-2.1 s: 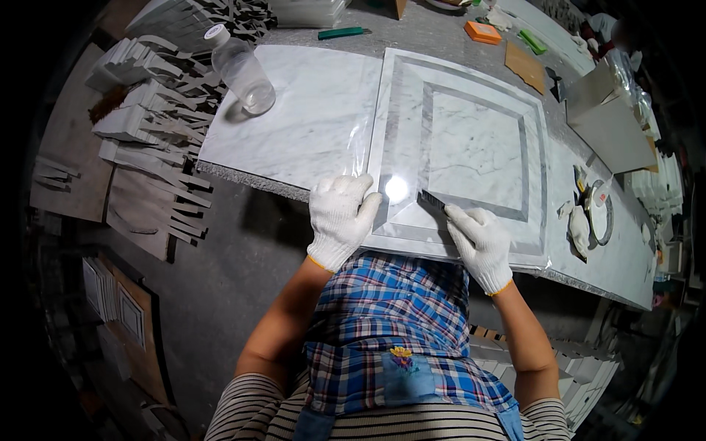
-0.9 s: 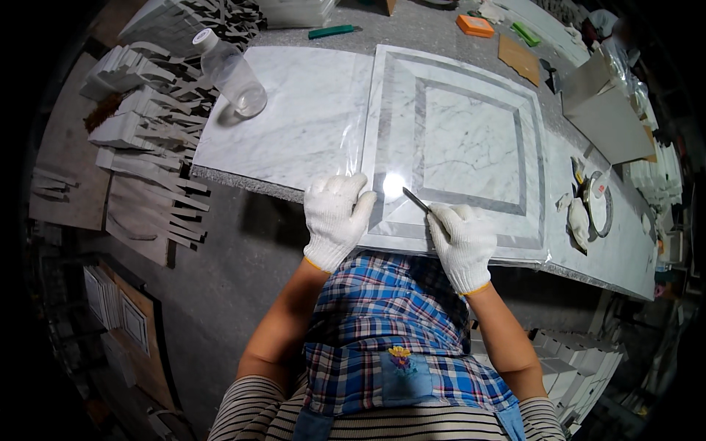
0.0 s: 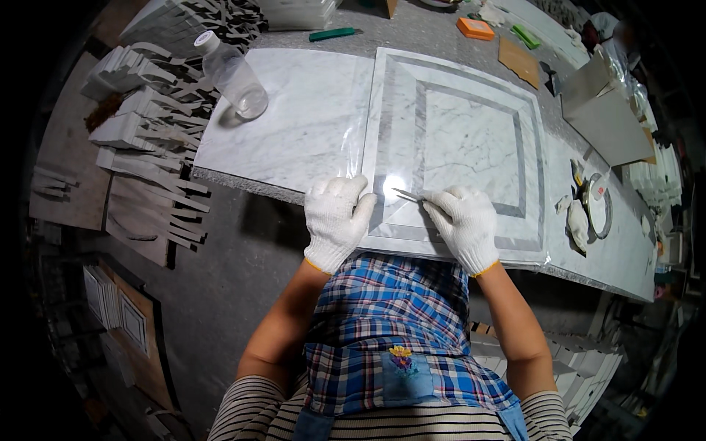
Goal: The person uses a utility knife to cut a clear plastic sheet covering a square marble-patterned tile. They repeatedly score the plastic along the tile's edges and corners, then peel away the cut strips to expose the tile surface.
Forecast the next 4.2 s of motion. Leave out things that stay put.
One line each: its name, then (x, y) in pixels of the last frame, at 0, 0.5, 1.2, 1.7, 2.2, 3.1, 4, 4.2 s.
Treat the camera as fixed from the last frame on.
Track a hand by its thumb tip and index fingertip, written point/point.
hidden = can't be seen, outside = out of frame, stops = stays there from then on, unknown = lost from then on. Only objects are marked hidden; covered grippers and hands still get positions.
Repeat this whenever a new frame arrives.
flat metal knife blade: (411, 195) (412, 205) (460, 215) stops
small white glue bottle with red label: (598, 189) (598, 189) (598, 189) (603, 189) (607, 174) (447, 215) (449, 214) (454, 213)
right hand: (429, 208)/(430, 198) (432, 212)/(432, 203) (499, 209)/(508, 196) (589, 184)/(600, 179) (598, 175)/(605, 173) (449, 221)/(454, 206) (452, 219)/(453, 205) (457, 219)/(456, 207)

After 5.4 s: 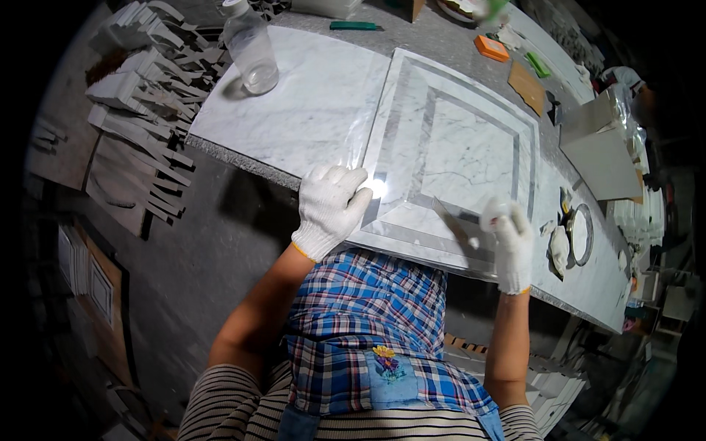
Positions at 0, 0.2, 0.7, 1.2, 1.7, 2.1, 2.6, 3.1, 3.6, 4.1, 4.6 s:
flat metal knife blade: (452, 224) (452, 224) (452, 224) (452, 224) (446, 226) (433, 248) (401, 261) (371, 272) (373, 263) (373, 263) (383, 291)
small white glue bottle with red label: (494, 215) (561, 209) (581, 220) stops
left hand: (363, 190)/(362, 178) (364, 187)/(364, 177) (360, 185)/(362, 178) (349, 177)/(350, 165) (327, 140)/(317, 126) (325, 139)/(315, 125) (324, 136)/(315, 130) (321, 135)/(311, 128) (323, 136)/(316, 130) stops
right hand: (497, 214)/(494, 201) (566, 209)/(564, 198) (581, 218)/(587, 222) (524, 217)/(530, 204) (433, 258)/(455, 229) (439, 266)/(444, 247) (399, 287)/(400, 275) (375, 283)/(377, 278) (380, 273)/(381, 268) (379, 274)/(380, 270) (391, 290)/(390, 283)

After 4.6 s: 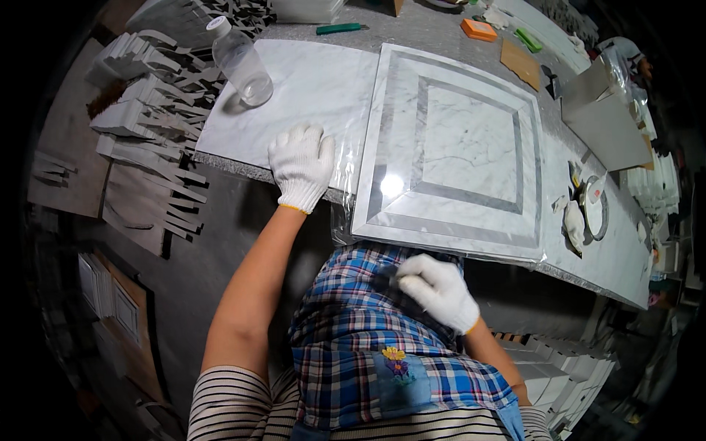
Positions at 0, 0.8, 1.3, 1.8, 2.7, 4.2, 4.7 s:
flat metal knife blade: (392, 282) (408, 132) (435, 194) stops
right hand: (401, 281)/(400, 274) (407, 151)/(398, 152) (449, 205)/(449, 201) (445, 208)/(437, 188) (449, 202)/(434, 184) (451, 195)/(429, 181) (454, 197)/(431, 184)

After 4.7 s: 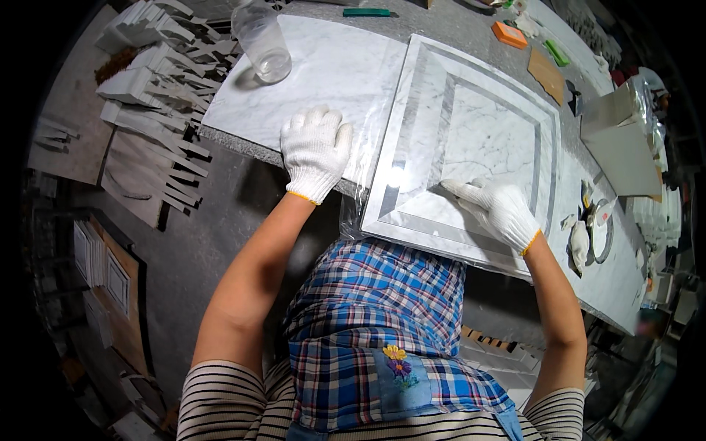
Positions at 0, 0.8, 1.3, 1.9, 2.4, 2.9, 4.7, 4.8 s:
flat metal knife blade: (445, 193) (442, 193) (439, 190) (432, 191) (469, 174) (488, 233) (430, 214) (430, 214)
right hand: (468, 201)/(446, 185) (459, 205)/(443, 185) (454, 204)/(442, 182) (449, 203)/(436, 185) (476, 197)/(471, 171) (482, 261)/(488, 227) (425, 232)/(440, 203) (425, 232)/(440, 203)

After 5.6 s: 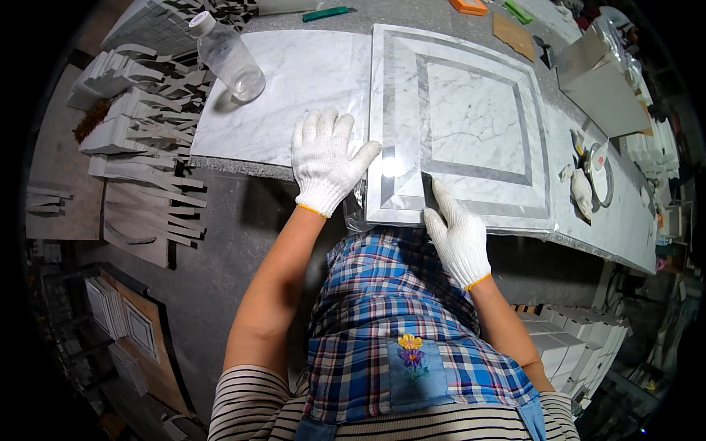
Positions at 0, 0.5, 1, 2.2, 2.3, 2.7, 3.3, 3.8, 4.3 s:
flat metal knife blade: (429, 193) (428, 192) (427, 191) (430, 190) (436, 190) (444, 181) (471, 213) (393, 217) (360, 236)
left hand: (373, 147)/(351, 123) (373, 146)/(351, 122) (372, 146)/(349, 124) (373, 146)/(351, 123) (373, 146)/(351, 123) (368, 141)/(347, 118) (439, 271)/(439, 251) (395, 234)/(399, 244) (367, 250)/(371, 258)
right hand: (430, 212)/(437, 183) (428, 212)/(435, 182) (428, 211)/(433, 182) (433, 212)/(439, 183) (437, 211)/(444, 181) (441, 208)/(454, 176) (460, 243)/(478, 204) (517, 224)/(518, 208) (572, 235)/(574, 222)

